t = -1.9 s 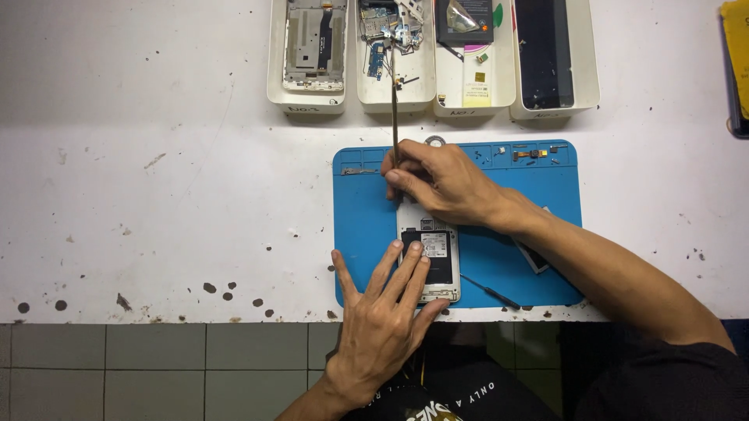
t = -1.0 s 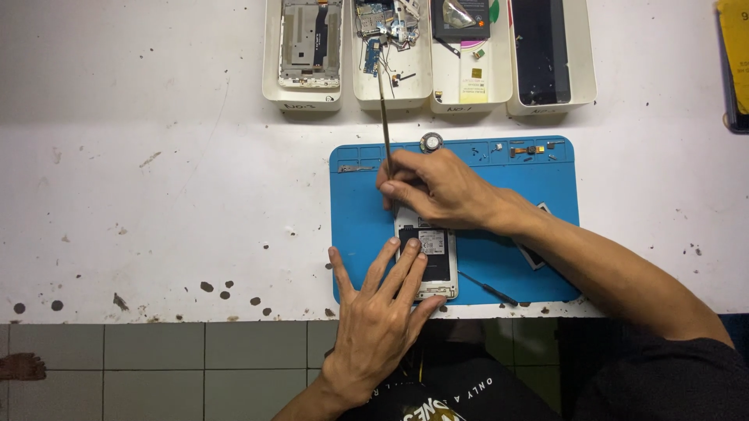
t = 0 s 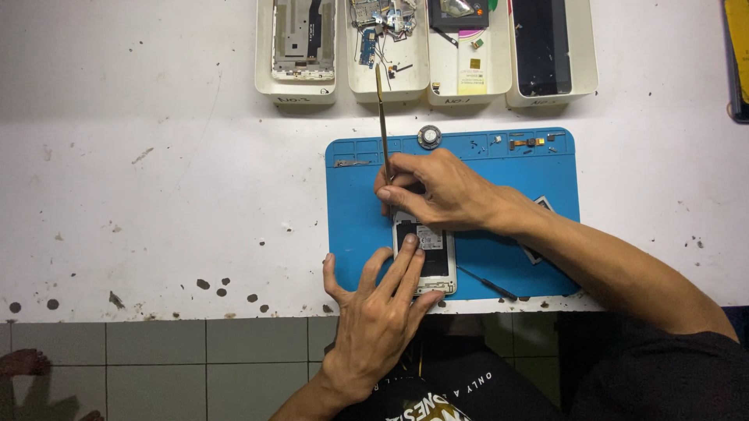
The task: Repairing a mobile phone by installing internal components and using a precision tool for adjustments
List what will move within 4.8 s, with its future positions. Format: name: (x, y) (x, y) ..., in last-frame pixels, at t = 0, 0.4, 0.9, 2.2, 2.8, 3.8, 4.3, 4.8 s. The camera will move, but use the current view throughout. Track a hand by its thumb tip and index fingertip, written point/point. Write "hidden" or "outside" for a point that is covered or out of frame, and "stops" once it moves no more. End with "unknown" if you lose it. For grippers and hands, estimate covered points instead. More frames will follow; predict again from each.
metal spudger pry tool: (384, 140) (383, 156) (390, 150) (387, 166) (413, 112) (386, 159) (393, 168) (400, 154)
right hand: (380, 196)/(380, 191) (380, 209)/(386, 202) (385, 206)/(390, 199) (384, 216)/(387, 211) (393, 165)/(392, 168) (385, 210)/(388, 206) (386, 222)/(389, 217) (388, 208)/(392, 205)

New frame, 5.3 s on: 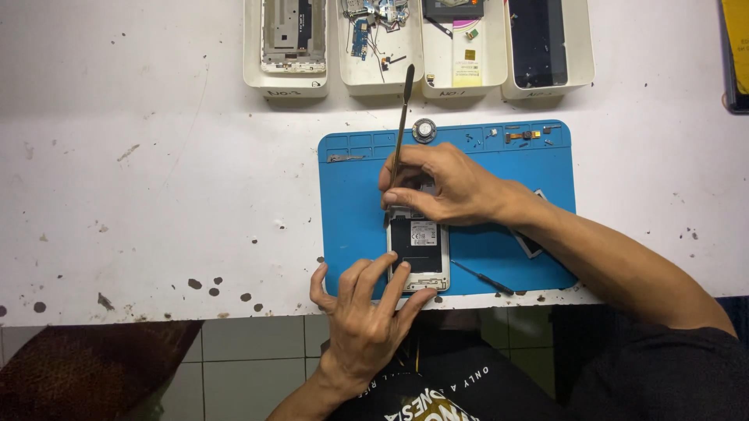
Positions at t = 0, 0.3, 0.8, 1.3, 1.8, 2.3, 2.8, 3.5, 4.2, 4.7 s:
metal spudger pry tool: (399, 145) (397, 149) (390, 158) (389, 173) (392, 165) (385, 163) (386, 176) (380, 184) (393, 141) (408, 109)
right hand: (385, 202)/(382, 187) (384, 204)/(386, 193) (382, 217)/(383, 206) (382, 233)/(390, 221) (384, 221)/(387, 210) (382, 221)/(390, 212) (383, 233)/(382, 222) (379, 237)/(380, 228) (385, 195)/(383, 185) (393, 160)/(382, 153)

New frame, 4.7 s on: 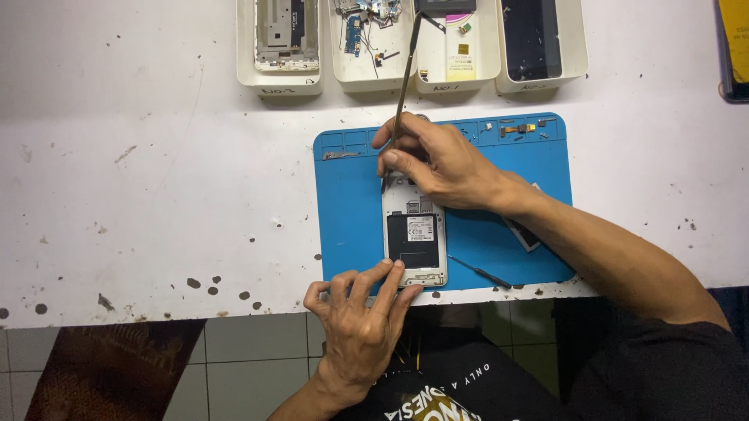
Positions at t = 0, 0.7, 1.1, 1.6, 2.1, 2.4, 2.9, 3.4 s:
metal spudger pry tool: (400, 105) (379, 130) (377, 137) (391, 148) (381, 174) (381, 184) (381, 182) (374, 204)
left hand: (418, 286)/(401, 268) (417, 286)/(400, 267) (417, 287)/(401, 267) (415, 289)/(401, 269) (403, 298)/(401, 284) (399, 309)/(400, 288) (403, 311)/(400, 284) (404, 319)/(398, 283)
right hand: (386, 156)/(376, 149) (377, 182)/(373, 177) (373, 188)/(373, 183) (377, 198)/(368, 181) (376, 229)/(377, 213) (377, 235)/(378, 221) (378, 233)/(380, 220) (377, 255)/(378, 241)

